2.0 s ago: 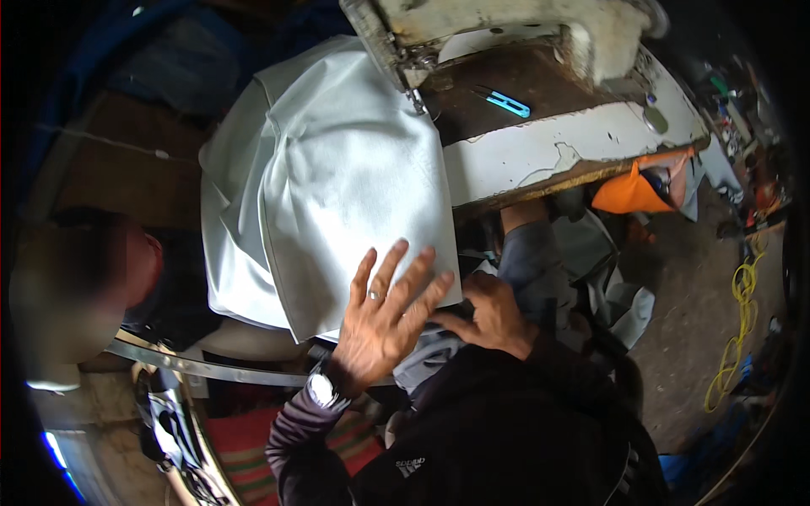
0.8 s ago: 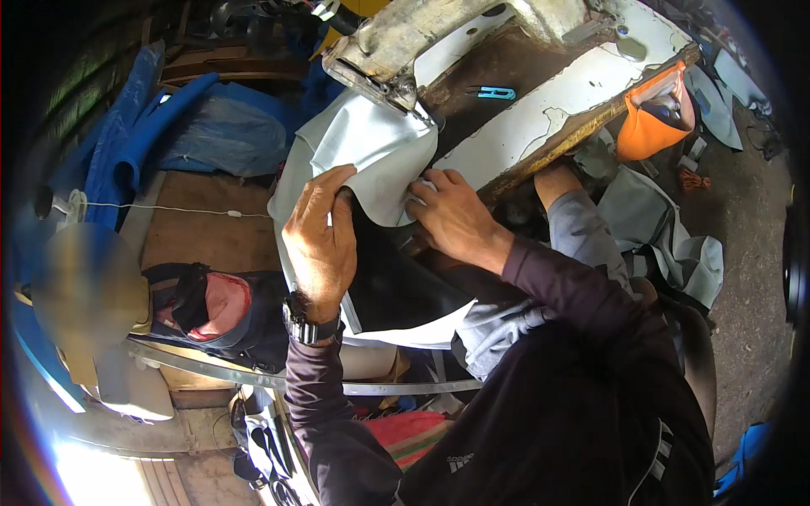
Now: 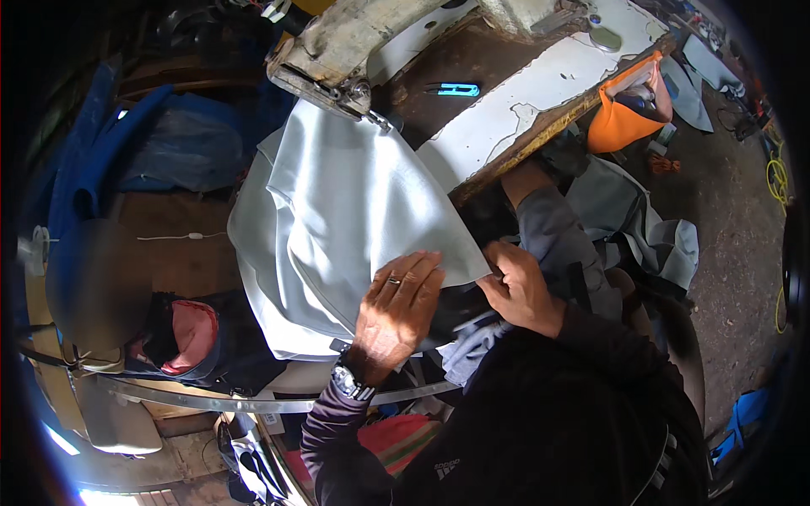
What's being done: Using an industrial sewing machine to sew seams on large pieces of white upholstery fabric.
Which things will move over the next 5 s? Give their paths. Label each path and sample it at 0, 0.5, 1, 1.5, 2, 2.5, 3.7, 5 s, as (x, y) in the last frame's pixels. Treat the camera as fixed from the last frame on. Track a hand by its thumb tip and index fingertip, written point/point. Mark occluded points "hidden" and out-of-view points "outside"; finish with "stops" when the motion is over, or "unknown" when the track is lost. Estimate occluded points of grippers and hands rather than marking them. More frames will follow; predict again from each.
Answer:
large white upholstery fabric: (348, 228) (349, 222) (321, 214) (331, 218) (325, 210) (323, 203) (314, 194) (317, 210)
left hand: (424, 290)/(438, 272) (462, 289)/(463, 271) (388, 309)/(404, 285) (429, 313)/(441, 287) (433, 253)/(431, 232) (405, 196)/(409, 173) (383, 154)/(387, 139) (400, 231)/(407, 190)
right hand: (473, 271)/(485, 268) (483, 278)/(490, 281) (451, 133)/(447, 130) (431, 169)/(411, 162) (454, 213)/(432, 197) (457, 213)/(437, 197) (429, 159)/(413, 153) (441, 173)/(418, 163)

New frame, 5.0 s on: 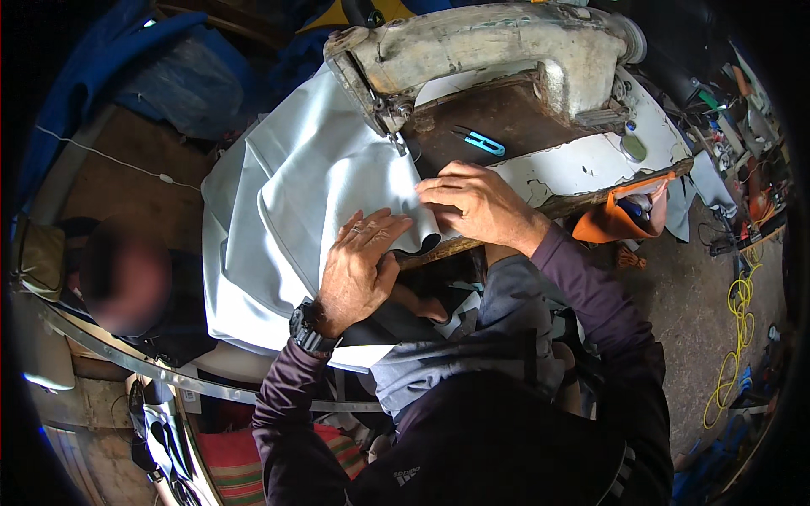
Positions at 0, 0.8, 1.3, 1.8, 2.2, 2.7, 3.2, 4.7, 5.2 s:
large white upholstery fabric: (310, 209) (306, 211) (302, 203) (292, 195) (289, 213) (292, 218) (298, 205) (304, 189) (303, 188)
left hand: (385, 259)/(406, 222) (340, 258)/(368, 231) (398, 252)/(407, 210) (360, 223)/(359, 225) (375, 235)/(377, 213) (392, 246)/(397, 216) (396, 281)/(406, 236) (393, 249)/(409, 224) (387, 226)/(403, 203)
right hand: (440, 215)/(424, 199) (432, 248)/(426, 241) (427, 240)/(425, 229) (436, 186)/(436, 174) (419, 193)/(406, 180) (424, 237)/(414, 217) (441, 256)/(434, 245) (431, 248)/(431, 217) (422, 227)/(424, 196)

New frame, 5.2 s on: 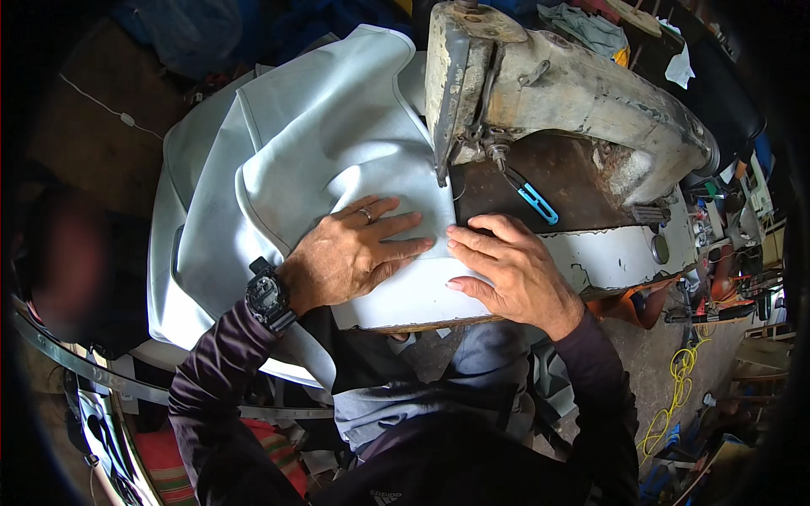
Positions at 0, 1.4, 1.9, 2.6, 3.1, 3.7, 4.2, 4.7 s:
large white upholstery fabric: (301, 190) (263, 190) (262, 188) (269, 179) (264, 180) (271, 192) (266, 221) (266, 242)
blue thread snips: (534, 200) (534, 200) (534, 200) (534, 200) (534, 200) (534, 200) (528, 191) (450, 251)
left hand: (400, 265)/(428, 244) (404, 193)/(418, 175) (395, 185)/(415, 162) (389, 183)/(412, 164) (391, 189)/(411, 166) (350, 265)/(360, 252) (371, 307)/(364, 290) (382, 307)/(373, 291)
right hand: (451, 287)/(459, 246) (643, 236)/(627, 186) (691, 105)/(681, 115) (700, 122)/(693, 123) (695, 118)/(696, 123) (710, 141)/(703, 133) (543, 196)/(547, 181) (457, 265)/(462, 248)

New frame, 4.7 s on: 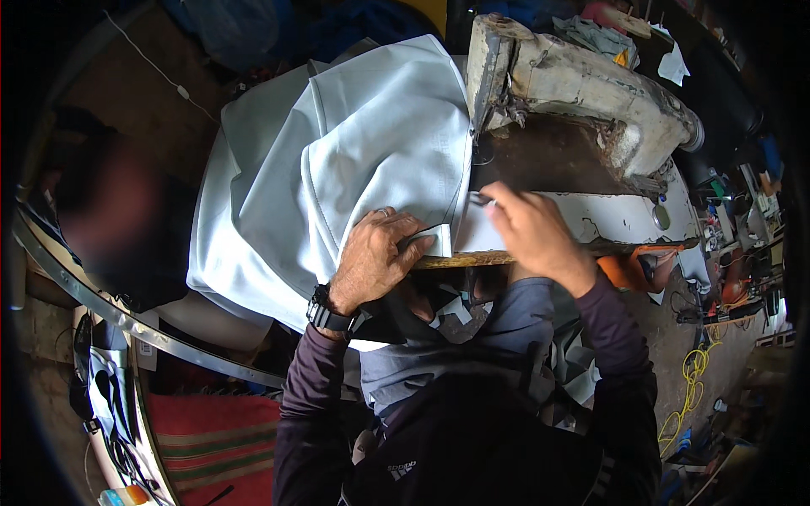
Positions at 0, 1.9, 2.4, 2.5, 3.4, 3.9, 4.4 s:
large white upholstery fabric: (332, 183) (310, 226) (376, 251) (359, 250) (389, 236) (373, 248) (359, 239)
blue thread snips: (483, 200) (568, 155) stops
left hand: (427, 244)/(419, 233) (346, 104)/(331, 99) (242, 238)/(238, 249) (258, 289)/(253, 299) (199, 144)/(194, 119) (206, 161)/(207, 161) (183, 132)/(181, 129)
right hand: (490, 209)/(493, 198) (355, 299)/(340, 305) (567, 292)/(560, 295) (575, 289)/(570, 288) (623, 349)/(616, 343) (604, 335)/(607, 322) (588, 327)/(578, 326)

